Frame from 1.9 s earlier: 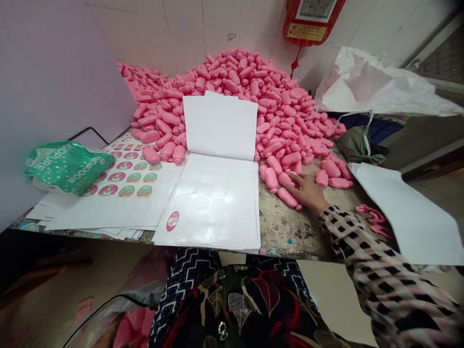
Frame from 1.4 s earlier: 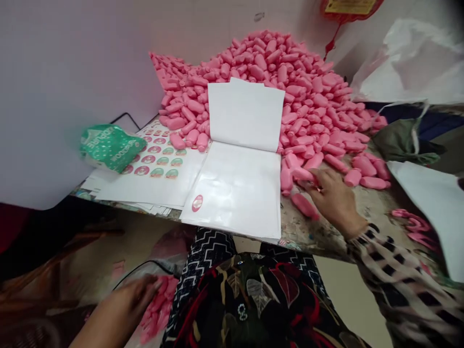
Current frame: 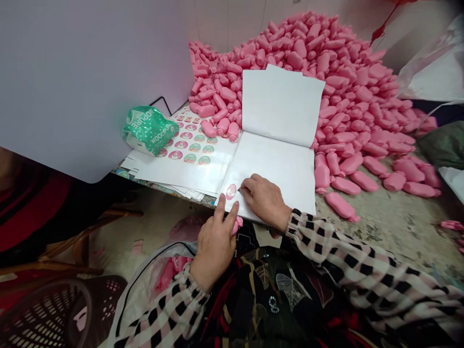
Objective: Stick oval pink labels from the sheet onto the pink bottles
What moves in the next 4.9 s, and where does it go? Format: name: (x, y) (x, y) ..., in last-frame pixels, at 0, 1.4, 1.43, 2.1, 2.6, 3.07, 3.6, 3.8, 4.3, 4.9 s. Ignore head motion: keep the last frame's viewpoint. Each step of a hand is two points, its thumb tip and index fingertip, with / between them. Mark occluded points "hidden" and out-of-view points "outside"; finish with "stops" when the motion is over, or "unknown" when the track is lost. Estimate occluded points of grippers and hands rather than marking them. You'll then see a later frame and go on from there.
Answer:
pink plastic bottle: (236, 225) (239, 225) (239, 225) (249, 227) (253, 228) (254, 226) (251, 237) (228, 242) (262, 232) (265, 233)
oval pink label: (231, 191) (239, 178) (240, 180) (253, 227) (253, 229) (255, 226) (250, 237) (227, 241) (261, 234) (265, 234)
small multicolored blade tool: (241, 189) hidden hidden (277, 222) (281, 226) (287, 221) (292, 216) (323, 206) (285, 222) (286, 220)
left hand: (232, 227)/(238, 203) (235, 226)/(240, 205) (234, 227)/(241, 205) (242, 200)/(262, 210) (244, 198)/(263, 208) (272, 234)/(262, 211) (267, 237)/(261, 228) (248, 239)/(240, 230) (276, 242)/(272, 226) (281, 245)/(276, 224)
right hand: (244, 189)/(244, 191) (244, 177)/(251, 182) (245, 178)/(252, 183) (265, 225)/(269, 227) (265, 229)/(269, 230) (270, 228)/(272, 230) (282, 217)/(282, 207) (305, 205)/(305, 205) (286, 225)/(279, 226) (284, 223)/(279, 224)

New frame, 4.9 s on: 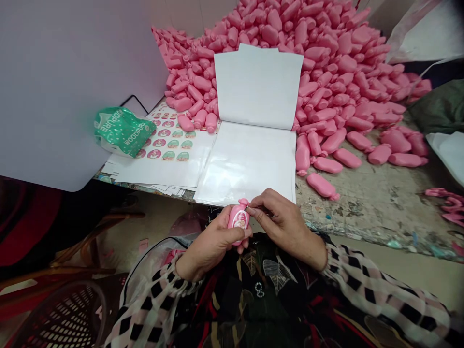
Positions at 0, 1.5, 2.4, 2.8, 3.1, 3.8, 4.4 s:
pink plastic bottle: (238, 221) (242, 219) (247, 211) (254, 215) (255, 215) (249, 222) (249, 222)
oval pink label: (239, 222) (242, 220) (253, 220) (257, 220) (257, 219) (251, 220) (251, 221)
small multicolored blade tool: (255, 207) (275, 200) (266, 219) (273, 215) (273, 216) (265, 206) (271, 202)
left hand: (252, 232)/(250, 212) (256, 224)/(253, 209) (262, 222)/(256, 202) (269, 228)/(265, 215) (270, 228)/(266, 216) (251, 205)/(262, 223) (250, 206)/(263, 225)
right hand: (252, 210)/(249, 211) (260, 208)/(262, 201) (270, 223)/(261, 220) (266, 216)/(266, 218) (265, 216)/(268, 220) (256, 206)/(260, 213) (259, 207)/(269, 222)

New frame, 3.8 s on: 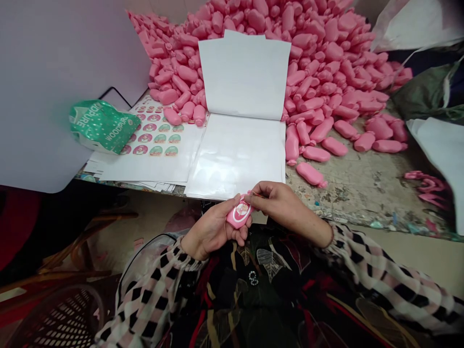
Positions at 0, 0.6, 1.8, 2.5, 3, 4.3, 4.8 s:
pink plastic bottle: (239, 213) (240, 212) (240, 211) (244, 205) (247, 205) (256, 210) (255, 211)
oval pink label: (241, 210) (241, 211) (242, 211) (245, 207) (248, 208) (258, 213) (257, 213)
small multicolored blade tool: (255, 195) (260, 191) (259, 198) (261, 201) (263, 204) hidden hidden
left hand: (241, 196)/(253, 212) (240, 197)/(253, 214) (239, 195)/(252, 213) (241, 190)/(252, 204) (244, 191)/(255, 204) (255, 195)/(265, 208) (254, 196)/(263, 210)
right hand: (245, 197)/(251, 203) (248, 196)/(259, 210) (247, 200)/(252, 206) (259, 204)/(255, 205) (263, 210)/(258, 208) (266, 204)/(269, 210) (264, 204)/(268, 211)

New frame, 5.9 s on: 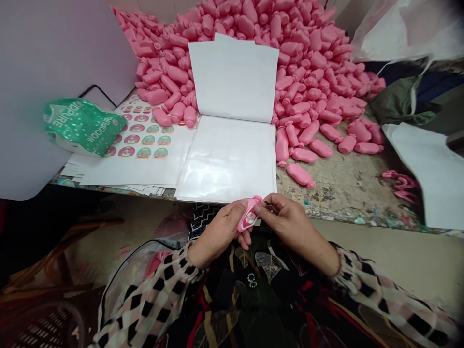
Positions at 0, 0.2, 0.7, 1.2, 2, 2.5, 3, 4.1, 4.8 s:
left hand: (248, 201)/(255, 215) (252, 205)/(260, 213) (260, 227)/(262, 205) (262, 218)/(265, 207) (257, 209)/(262, 199) (246, 195)/(260, 208) (245, 193)/(254, 214) (247, 194)/(257, 217) (249, 194)/(259, 216)
right hand: (256, 206)/(262, 215) (256, 206)/(261, 216) (259, 209)/(263, 217) (264, 211)/(268, 223) (265, 212)/(262, 213) (261, 208)/(259, 211) (261, 209)/(257, 210) (264, 213)/(259, 210) (266, 217)/(259, 215)

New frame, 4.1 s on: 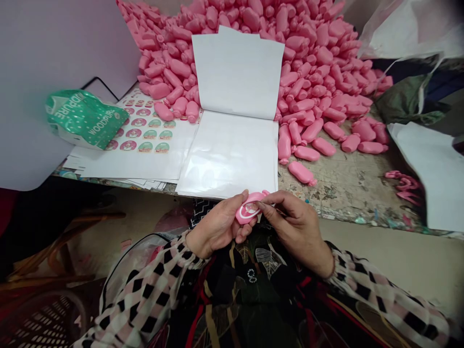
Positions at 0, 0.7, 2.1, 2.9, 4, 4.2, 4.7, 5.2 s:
left hand: (248, 190)/(257, 214) (250, 190)/(260, 213) (253, 198)/(259, 217) (253, 197)/(257, 211) (263, 220)/(267, 208) (262, 223)/(268, 210) (261, 223)/(267, 209) (259, 214)/(260, 193)
right hand: (264, 209)/(260, 207) (266, 214)/(260, 211) (263, 207)/(265, 213) (262, 202)/(268, 197) (267, 199)/(268, 197) (267, 200)/(268, 197) (266, 200)/(266, 196) (273, 196)/(272, 198)

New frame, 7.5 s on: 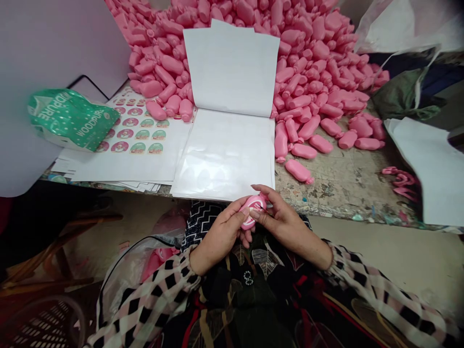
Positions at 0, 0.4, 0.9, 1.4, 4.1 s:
small multicolored blade tool: (270, 203) (268, 202) (263, 199) hidden (283, 250)
left hand: (249, 208)/(254, 198) (258, 216)/(257, 201) (263, 232)/(254, 205) (262, 230)/(254, 205) unknown
right hand: (254, 212)/(252, 188) (261, 202)/(251, 187) (257, 202)/(248, 189) (251, 212)/(245, 195) (275, 256)/(259, 251)

